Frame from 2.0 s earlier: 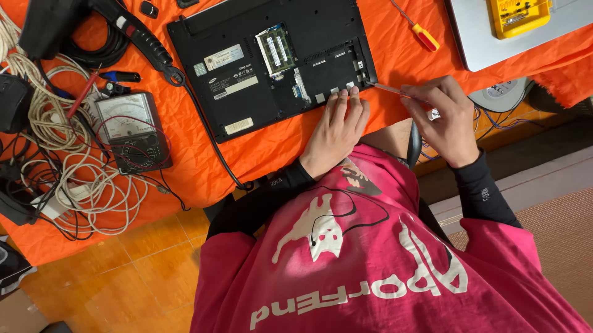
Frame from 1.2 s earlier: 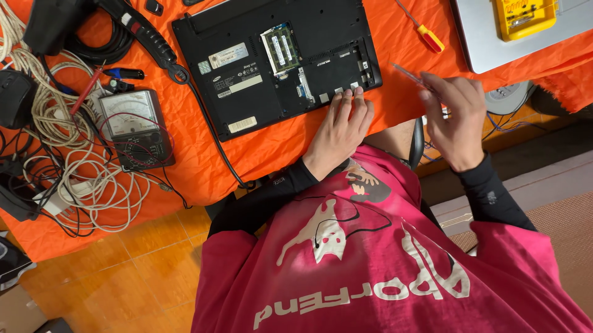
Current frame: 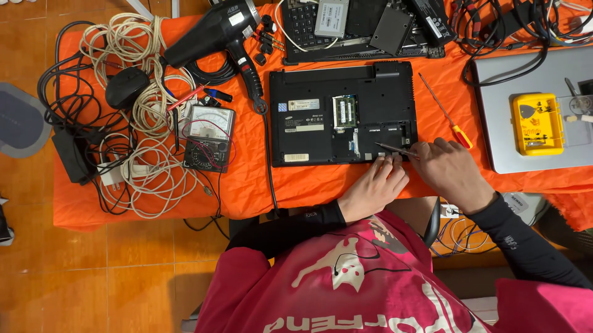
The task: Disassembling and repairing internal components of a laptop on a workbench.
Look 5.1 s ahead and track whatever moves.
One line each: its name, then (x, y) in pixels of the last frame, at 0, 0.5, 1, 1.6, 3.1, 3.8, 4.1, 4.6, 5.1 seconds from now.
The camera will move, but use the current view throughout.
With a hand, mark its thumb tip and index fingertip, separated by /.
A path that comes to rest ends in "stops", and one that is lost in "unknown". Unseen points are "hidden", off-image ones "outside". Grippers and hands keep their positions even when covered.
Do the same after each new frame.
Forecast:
clear red tester screwdriver: (406, 152) (406, 153) (405, 150) (406, 152) (443, 158) (432, 159) (434, 165) (427, 168) (418, 172)
left hand: (391, 186)/(398, 170) (391, 186)/(399, 170) (392, 186)/(400, 170) (394, 186)/(403, 169) (391, 181)/(405, 155) (384, 172)/(394, 150) stops
right hand: (415, 159)/(422, 155) (420, 159)/(422, 153) (416, 158)/(427, 154) (421, 160)/(429, 156) (450, 169)/(452, 157) (437, 165)/(441, 159) (435, 169)/(439, 165) (429, 172)/(433, 167) (415, 180)/(423, 172)

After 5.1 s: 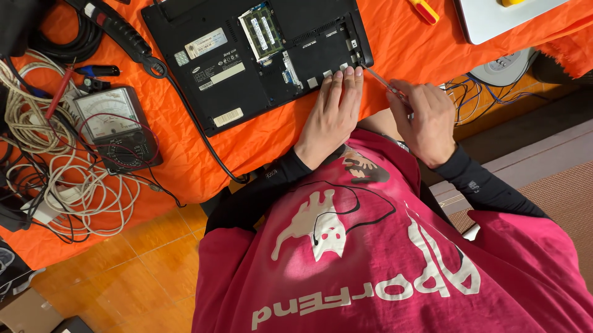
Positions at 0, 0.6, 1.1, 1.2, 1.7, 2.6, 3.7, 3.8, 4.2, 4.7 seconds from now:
clear red tester screwdriver: (391, 88) (397, 83) (410, 74) (398, 69) (364, 73) (356, 78) (357, 71) (357, 71) (359, 55) hidden
left hand: (350, 97)/(356, 68) (352, 98)/(358, 69) (353, 102)/(358, 67) (355, 105)/(358, 70) (358, 109)/(356, 81) (360, 111)/(360, 90) (364, 112)/(361, 94) (365, 113)/(361, 93) (357, 106)/(356, 86) (351, 105)/(358, 74)
right hand: (390, 98)/(396, 87) (398, 92)/(402, 78) (410, 79)/(417, 68) (402, 71)/(415, 55) (391, 68)/(386, 57) (383, 69)/(392, 62) (394, 68)/(400, 65) (395, 67)/(402, 64) (380, 57)/(392, 49) unknown

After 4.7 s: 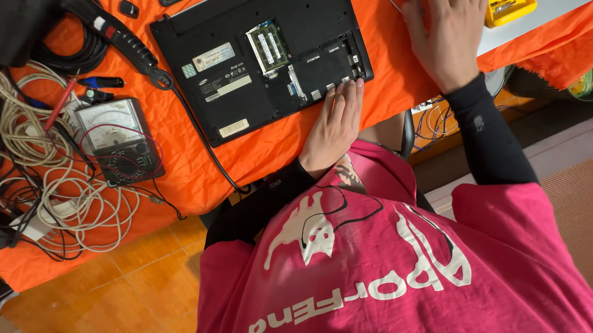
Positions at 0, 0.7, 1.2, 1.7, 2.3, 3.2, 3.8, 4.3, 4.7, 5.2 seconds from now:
long screwdriver with yellow and red handle: (397, 6) (432, 12) (453, 38) (416, 57) (392, 48) (358, 48) (348, 48) (365, 47) (371, 47) (379, 53)
left hand: (350, 110)/(356, 80) (354, 86)/(366, 53) (348, 92)/(354, 67) (344, 99)/(352, 70) (348, 100)/(355, 76) (345, 95)/(352, 73) (345, 95)/(350, 73) (346, 96)/(354, 70) stops

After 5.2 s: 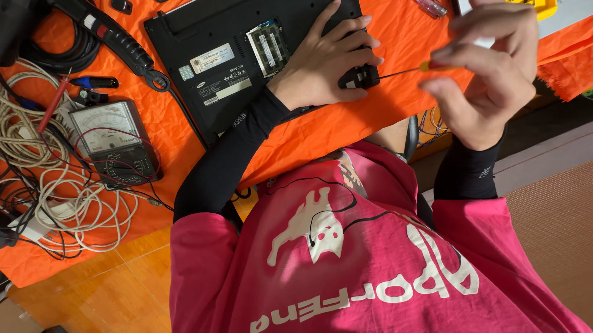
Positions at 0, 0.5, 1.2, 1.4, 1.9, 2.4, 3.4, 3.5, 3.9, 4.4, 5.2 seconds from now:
long screwdriver with yellow and red handle: (423, 67) (427, 67) (435, 79) (431, 79) (434, 77) (432, 82) (429, 78) (432, 78) (433, 80) (433, 76) (429, 77)
left hand: (359, 90)/(371, 65) (364, 92)/(373, 61) (368, 99)/(381, 66) (369, 99)/(381, 64) (366, 92)/(376, 68) (367, 89)/(376, 66) (368, 86)/(379, 63) stops
right hand: (411, 83)/(443, 54) (426, 75)/(445, 55) (450, 72)/(466, 60) (439, 83)/(458, 68) (437, 77)/(455, 67) (439, 81)/(453, 62) (433, 80)/(450, 70) (432, 78)/(449, 71) (430, 79)/(454, 74) (434, 77)/(454, 68) (428, 78)/(449, 69)

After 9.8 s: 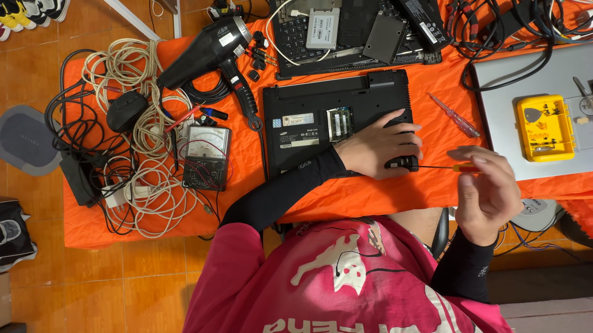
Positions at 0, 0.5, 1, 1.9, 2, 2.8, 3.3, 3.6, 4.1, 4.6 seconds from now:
right hand: (460, 171)/(474, 159) (461, 168)/(477, 160) (463, 164)/(471, 154) (456, 166)/(466, 159) (448, 167)/(461, 162) (443, 170)/(458, 165) (452, 172)/(464, 161) (464, 167)/(473, 163) (461, 168)/(470, 169) (460, 168)/(472, 163)

